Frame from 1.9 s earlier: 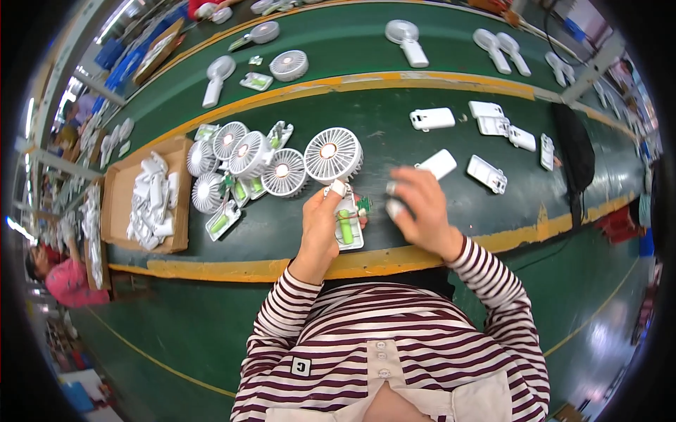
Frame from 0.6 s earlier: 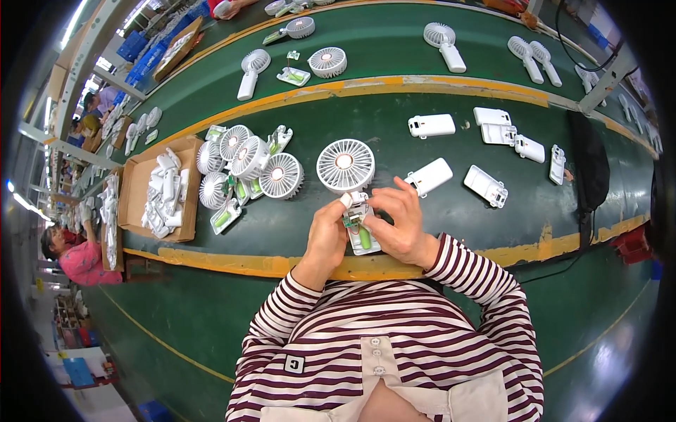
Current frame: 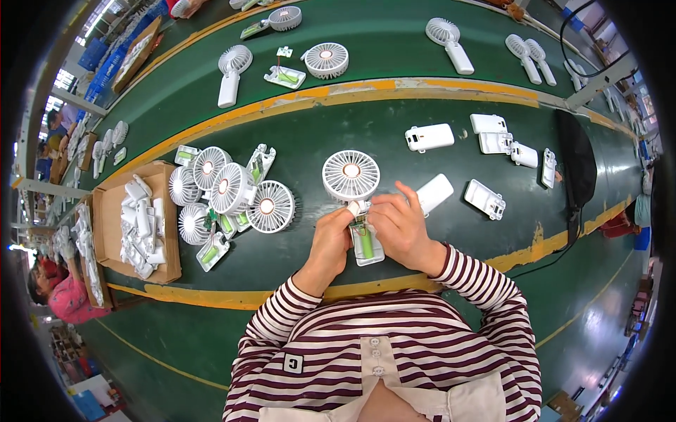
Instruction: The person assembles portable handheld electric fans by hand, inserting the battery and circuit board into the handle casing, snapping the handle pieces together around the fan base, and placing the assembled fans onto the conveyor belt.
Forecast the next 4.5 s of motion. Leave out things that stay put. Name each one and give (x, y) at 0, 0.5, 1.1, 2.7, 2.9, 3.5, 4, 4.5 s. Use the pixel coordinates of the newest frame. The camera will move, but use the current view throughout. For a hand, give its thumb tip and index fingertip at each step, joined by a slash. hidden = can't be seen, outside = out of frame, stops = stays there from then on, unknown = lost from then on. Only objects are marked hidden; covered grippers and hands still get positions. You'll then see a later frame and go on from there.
white handheld fan: (355, 194) (349, 187) (350, 189) (351, 191) (347, 186) stops
left hand: (351, 206)/(364, 205) (339, 192)/(356, 189) (339, 193)/(356, 189) (353, 210)/(361, 209) (354, 207)/(360, 203) stops
right hand: (376, 225)/(374, 219) (380, 200)/(368, 192) (379, 205)/(368, 197) (370, 213)/(371, 211) (365, 214)/(360, 198) (413, 271)/(372, 200) (406, 297)/(370, 233) (385, 242)/(343, 180)

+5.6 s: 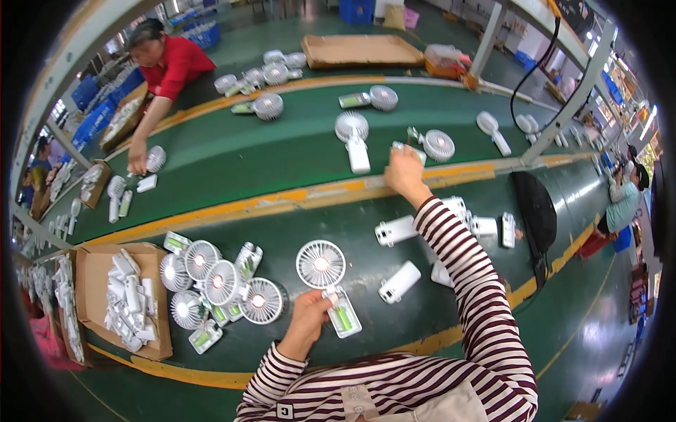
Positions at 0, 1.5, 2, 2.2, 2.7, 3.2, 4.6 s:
white handle cover: (396, 230) (396, 230) (396, 230) (396, 230) (396, 230) (396, 230) (339, 337)
open handle casing with green battery: (410, 154) (261, 327) stops
left hand: (333, 297)/(338, 294) (331, 296)/(336, 291) (333, 298)/(340, 295) (334, 300)/(340, 298) (337, 302)/(340, 297) (340, 304)/(342, 298) (316, 291)/(344, 293)
right hand: (387, 170)/(392, 155) (342, 334)/(345, 312) (361, 318)/(363, 315) (373, 306)/(378, 304) (368, 312)/(354, 287) (365, 323)/(349, 314) (356, 353)/(346, 321)

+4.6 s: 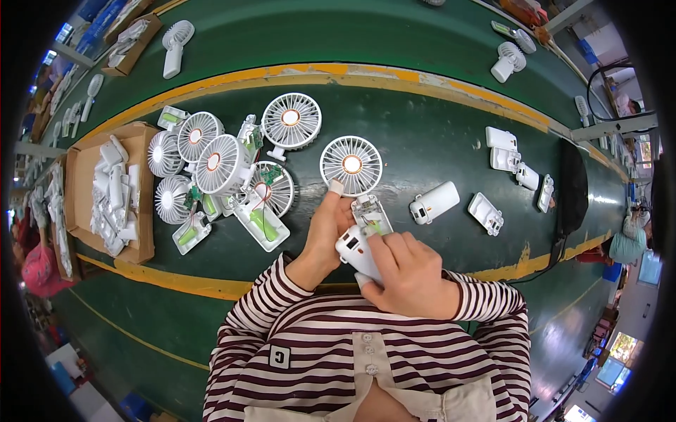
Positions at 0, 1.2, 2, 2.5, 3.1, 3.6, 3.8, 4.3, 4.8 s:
white handheld fan: (358, 187) (354, 183) (356, 175) (370, 178) (371, 176) (374, 168) (439, 124) (465, 36) (420, 10)
white handle cover: (360, 253) (368, 218) (376, 216) (386, 220) (386, 218) (390, 209) (436, 164) (438, 89) (433, 30)
round white fan head: (292, 120) (292, 120) (292, 120) (292, 120) (292, 120) (292, 120) (292, 120) (292, 120) (275, 122)
left hand: (338, 185)/(370, 196) (337, 180)/(370, 193) (356, 199)/(367, 184) (364, 203)/(372, 188) (372, 211)/(373, 187) (372, 200)/(374, 187) (356, 193)/(358, 178) (357, 203)/(350, 215) (357, 200)/(358, 203)
right hand: (372, 277)/(374, 234) (371, 238)/(381, 204) (360, 237)/(368, 211) (356, 233)/(358, 219) (362, 228)/(356, 215) (364, 220)/(357, 213) (387, 180)/(386, 168) (382, 49)/(401, 34) (269, 143)/(276, 100)

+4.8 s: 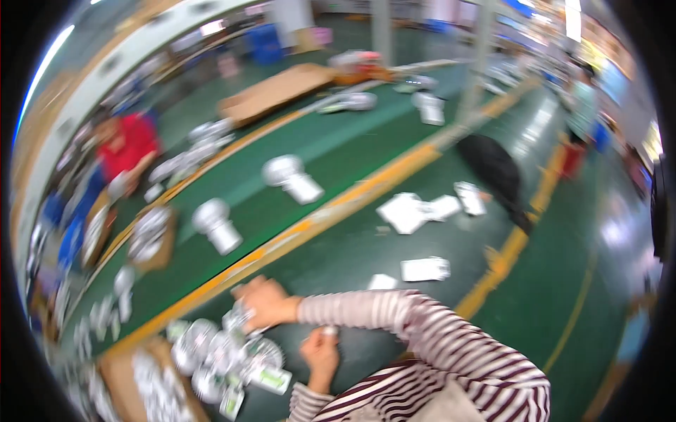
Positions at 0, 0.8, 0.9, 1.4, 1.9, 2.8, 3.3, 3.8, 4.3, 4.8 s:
round white fan head: (248, 309) (358, 283) (361, 282) (355, 287) (349, 295) (335, 299) (329, 288) (312, 289) (322, 283) (323, 286)
open handle casing with green battery: (268, 377) (268, 377) (268, 377) (318, 342) (327, 345) (342, 345) (338, 336) (326, 331) (321, 330) (328, 337)
small cardboard box of white handle covers: (152, 237) (152, 237) (152, 237) (152, 237) (152, 237) (152, 237) (152, 237) (152, 237) (187, 213) (218, 272)
left hand: (331, 329)/(334, 329) (362, 341)/(356, 335) (339, 338)/(327, 329) (330, 347)/(296, 328) (308, 335)/(331, 327) (348, 325)/(347, 320) (341, 315)/(342, 311) (329, 312)/(332, 308) (335, 308)/(336, 301) (336, 310)/(337, 304)
right hand: (252, 324)/(240, 294) (353, 274)/(355, 251) (354, 275)/(357, 251) (350, 279)/(340, 253) (341, 280)/(327, 265) (317, 291)/(313, 285) (312, 280)/(307, 271) (255, 216)/(244, 203) (235, 216)/(238, 211) (234, 292)/(235, 289)

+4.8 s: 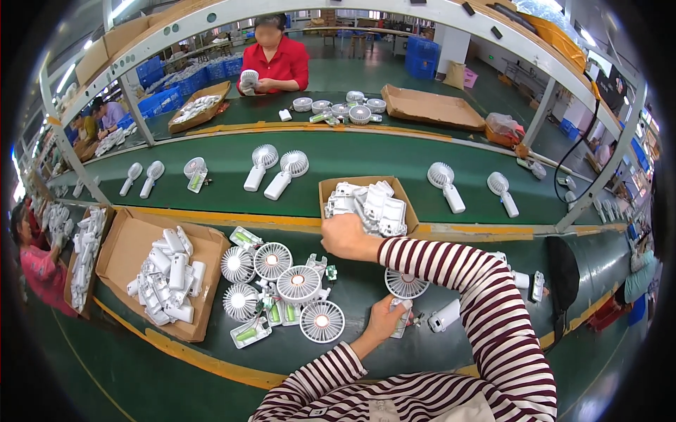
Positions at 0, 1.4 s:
round white fan head: (407, 279) (415, 293)
small cardboard box of white handle covers: (367, 209) (424, 227)
left hand: (408, 303)/(410, 300) (410, 320)/(413, 314)
right hand: (332, 236)/(333, 235) (451, 237)/(451, 241)

